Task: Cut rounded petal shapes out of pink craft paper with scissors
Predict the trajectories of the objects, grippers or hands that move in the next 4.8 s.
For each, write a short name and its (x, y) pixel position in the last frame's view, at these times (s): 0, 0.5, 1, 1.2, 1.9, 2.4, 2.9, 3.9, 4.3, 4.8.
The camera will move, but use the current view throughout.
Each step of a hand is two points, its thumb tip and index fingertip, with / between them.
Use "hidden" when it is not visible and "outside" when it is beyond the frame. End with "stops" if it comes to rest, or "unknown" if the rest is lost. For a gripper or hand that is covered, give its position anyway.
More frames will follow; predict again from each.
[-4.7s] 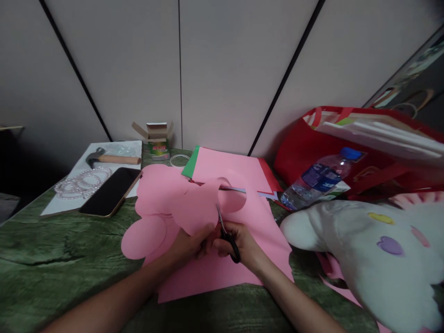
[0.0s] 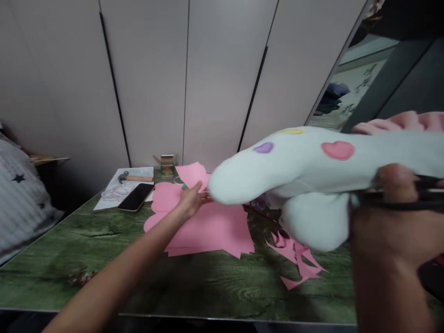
black-handled scissors: hidden hidden (210, 248) (219, 254) (242, 235) (236, 198) (226, 202) (220, 207) stops
pink paper petal piece: hidden hidden (135, 191) (141, 174) (196, 170) (194, 190) (203, 185) (205, 190) stops
white plush unicorn: hidden hidden (218, 286) (214, 300) (197, 244) stops

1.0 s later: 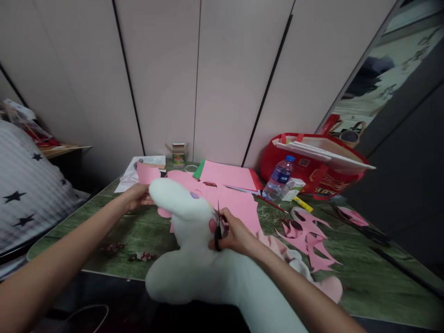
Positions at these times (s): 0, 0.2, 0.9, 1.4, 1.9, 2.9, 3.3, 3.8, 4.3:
black-handled scissors: (219, 229) (227, 235) (250, 219) (246, 184) (235, 189) (229, 192) stops
pink paper petal piece: (148, 174) (153, 158) (206, 155) (204, 176) (213, 171) (215, 176) stops
white plush unicorn: (225, 264) (221, 275) (205, 225) stops
left hand: (159, 177)/(162, 177) (162, 166)/(166, 169) (218, 165)/(222, 166) (216, 176)/(217, 177) (221, 179)/(222, 186) (223, 185)/(221, 192) stops
right hand: (214, 246)/(219, 220) (215, 251)/(224, 234) (249, 211)/(243, 218) (248, 176)/(245, 181) (226, 186)/(230, 185) (220, 193)/(223, 193) (223, 189)/(225, 191) stops

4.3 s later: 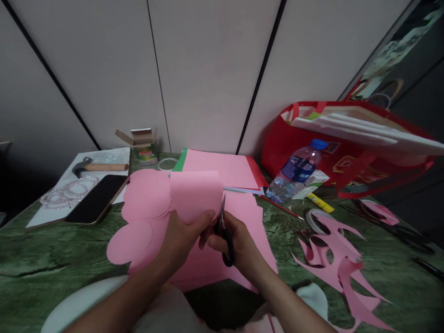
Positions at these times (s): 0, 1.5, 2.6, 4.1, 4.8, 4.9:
black-handled scissors: (223, 231) (225, 231) (229, 231) (236, 246) stops
pink paper petal piece: (196, 194) (194, 196) (198, 194) (199, 205) stops
left hand: (214, 213)/(209, 229) (213, 214)/(210, 233) (213, 202)/(212, 218) (221, 223)/(217, 243) stops
right hand: (207, 238)/(212, 231) (206, 239)/(219, 236) (211, 235)/(218, 233) (219, 264)/(229, 245) (216, 255)/(226, 246) (216, 252)/(226, 245)

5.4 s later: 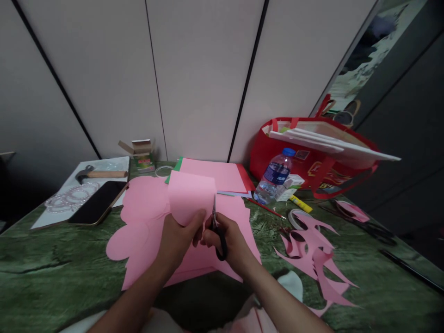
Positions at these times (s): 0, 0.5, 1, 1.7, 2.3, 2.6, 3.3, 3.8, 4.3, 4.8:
left hand: (206, 212)/(203, 235) (205, 211)/(202, 235) (204, 210)/(200, 236) (205, 210)/(201, 230) (208, 212)/(206, 228) (208, 213)/(208, 225) (206, 213)/(199, 234) stops

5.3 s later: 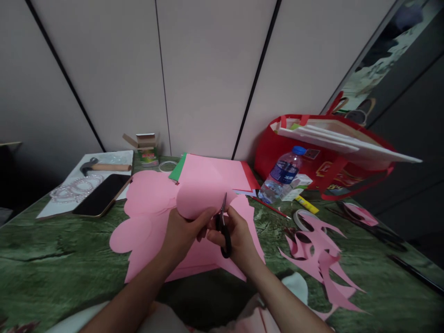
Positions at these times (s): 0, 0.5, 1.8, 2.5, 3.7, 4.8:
right hand: (204, 235)/(215, 217) (206, 232)/(214, 218) (205, 229)/(214, 221) (208, 228)/(214, 222) (202, 231)/(212, 226) (205, 229)/(219, 214)

